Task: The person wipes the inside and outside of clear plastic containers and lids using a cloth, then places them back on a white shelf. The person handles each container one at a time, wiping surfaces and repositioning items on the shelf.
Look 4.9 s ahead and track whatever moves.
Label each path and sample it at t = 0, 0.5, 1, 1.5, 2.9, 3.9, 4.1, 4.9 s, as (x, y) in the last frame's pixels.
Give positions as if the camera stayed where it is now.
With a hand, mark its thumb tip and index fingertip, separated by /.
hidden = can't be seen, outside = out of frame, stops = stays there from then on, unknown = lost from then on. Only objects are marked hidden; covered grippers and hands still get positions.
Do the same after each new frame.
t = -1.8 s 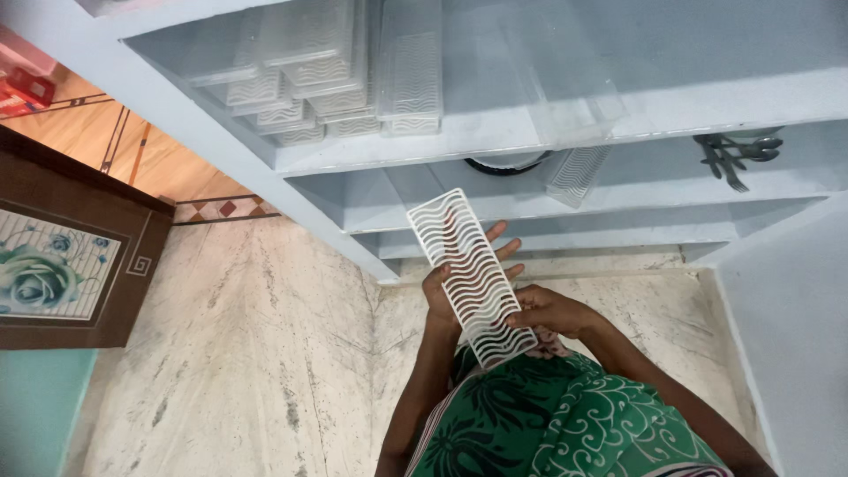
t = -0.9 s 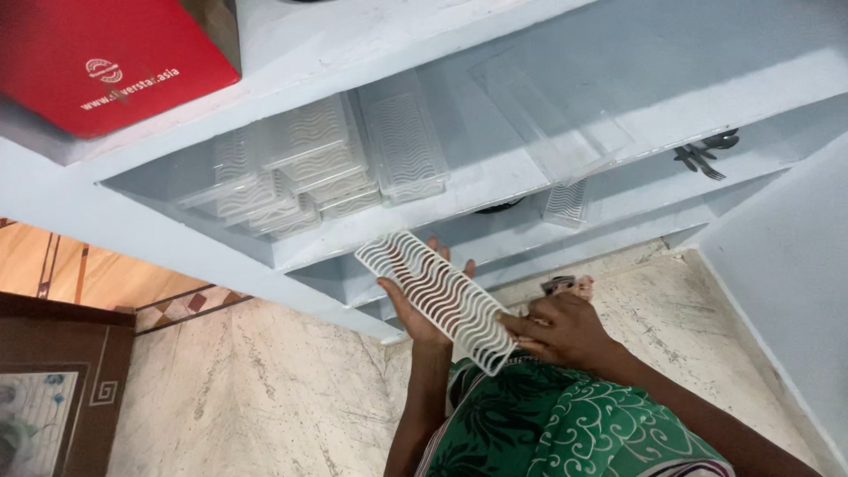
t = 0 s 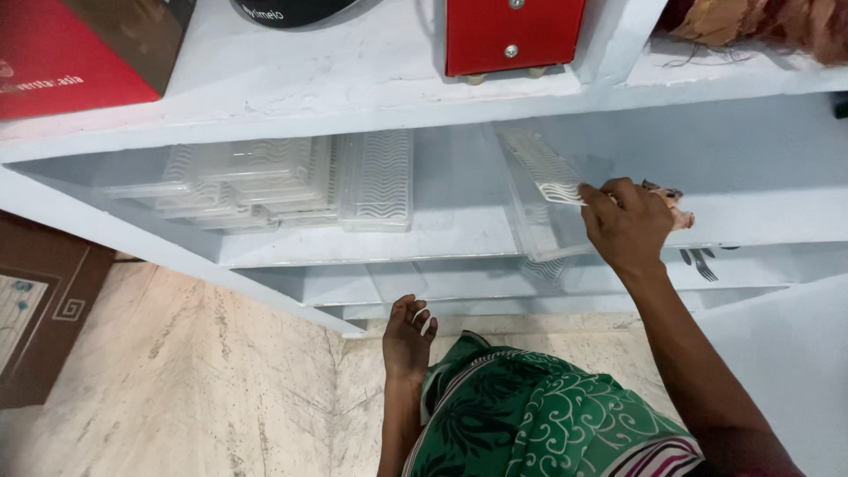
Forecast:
white wavy slotted tray insert: (543, 167) (535, 188) (536, 191) (538, 193) (527, 221) (577, 191) (576, 180) (553, 173)
red and pink patterned cloth: (669, 207) (681, 210) (670, 202) (594, 151) (566, 201) (650, 276) (637, 257) (619, 223)
clear plastic container: (543, 196) (543, 196) (543, 196) (546, 187) (532, 223) (564, 185) stops
left hand: (399, 306)/(411, 300) (438, 318)/(446, 321) (499, 352)/(504, 354) (458, 359)/(461, 363) (481, 294)/(497, 274) (507, 202)/(518, 193) (512, 231)/(518, 232) (473, 266)/(479, 268)
right hand: (588, 198)/(585, 189) (580, 225)/(583, 214) (583, 194)/(577, 192) (538, 167)/(539, 170) (555, 213)/(555, 205) (661, 232)/(650, 236) (649, 212)/(638, 215) (604, 197)/(625, 209)

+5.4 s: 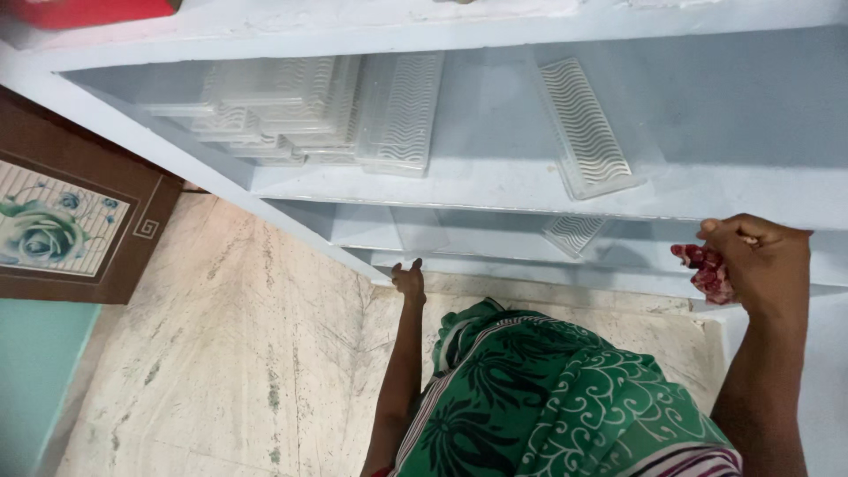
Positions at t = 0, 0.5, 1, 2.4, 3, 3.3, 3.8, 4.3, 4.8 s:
red and pink patterned cloth: (705, 270) (700, 313) hidden (430, 338) (482, 452) (436, 443) (455, 349) (526, 357) (484, 333)
clear plastic lid: (421, 233) (408, 228) (459, 263) (414, 452) (419, 384) (403, 374) (451, 432) (498, 397) (470, 349)
left hand: (421, 254)/(394, 260) (410, 234)/(403, 237) (449, 308)/(449, 291) (355, 411)/(437, 356) (399, 343)/(386, 309) (408, 380)/(409, 310) (395, 399)/(473, 338) (449, 378)/(501, 299) (415, 316)/(472, 261)
right hand: (710, 224)/(706, 232) (697, 271)/(696, 274) (515, 321)/(515, 298) (400, 345)/(405, 334) (463, 430)/(464, 428) (426, 444)/(428, 431) (418, 340)/(429, 323) (515, 269)/(526, 256) (474, 378)/(464, 362)

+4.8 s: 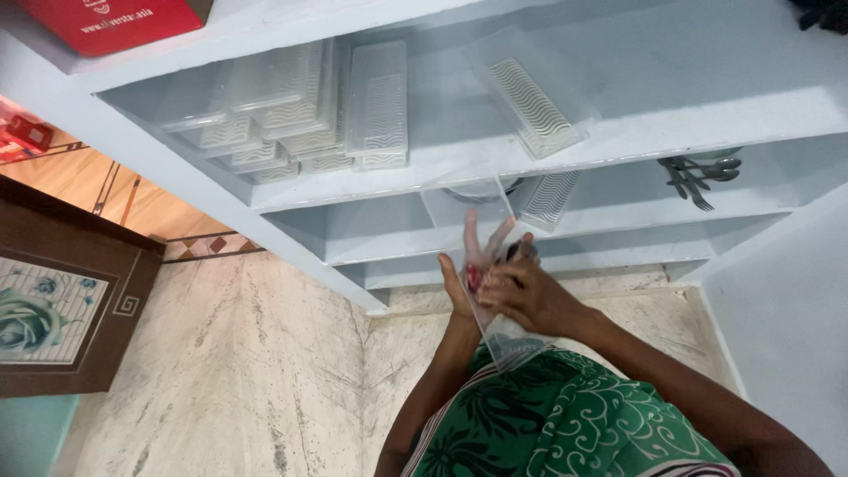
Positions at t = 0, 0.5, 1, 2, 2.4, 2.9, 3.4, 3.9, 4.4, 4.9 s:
red and pink patterned cloth: (493, 269) (492, 311) (483, 267) (670, 306) (688, 300) (672, 306) (653, 306) (650, 304) (625, 347) (560, 294)
clear plastic lid: (485, 269) (474, 250) (464, 255) (651, 179) (673, 176) (661, 179) (630, 185) (653, 168) (543, 254) (545, 268)
left hand: (432, 257)/(470, 210) (425, 252)/(462, 204) (426, 255)/(448, 206) (595, 372)/(582, 374) (606, 368)/(592, 367) (604, 375)/(586, 364) (611, 373)/(586, 370) (592, 372)/(572, 371) (492, 261)/(509, 196) (502, 239)/(531, 210)
right hand: (492, 313)/(481, 297) (486, 341)/(474, 330) (484, 289)/(482, 284) (696, 265)/(693, 255) (714, 261)/(715, 254) (702, 269)/(704, 259) (675, 267)/(676, 257) (694, 260)/(687, 248) (619, 297)/(607, 300) (580, 290)/(579, 268)

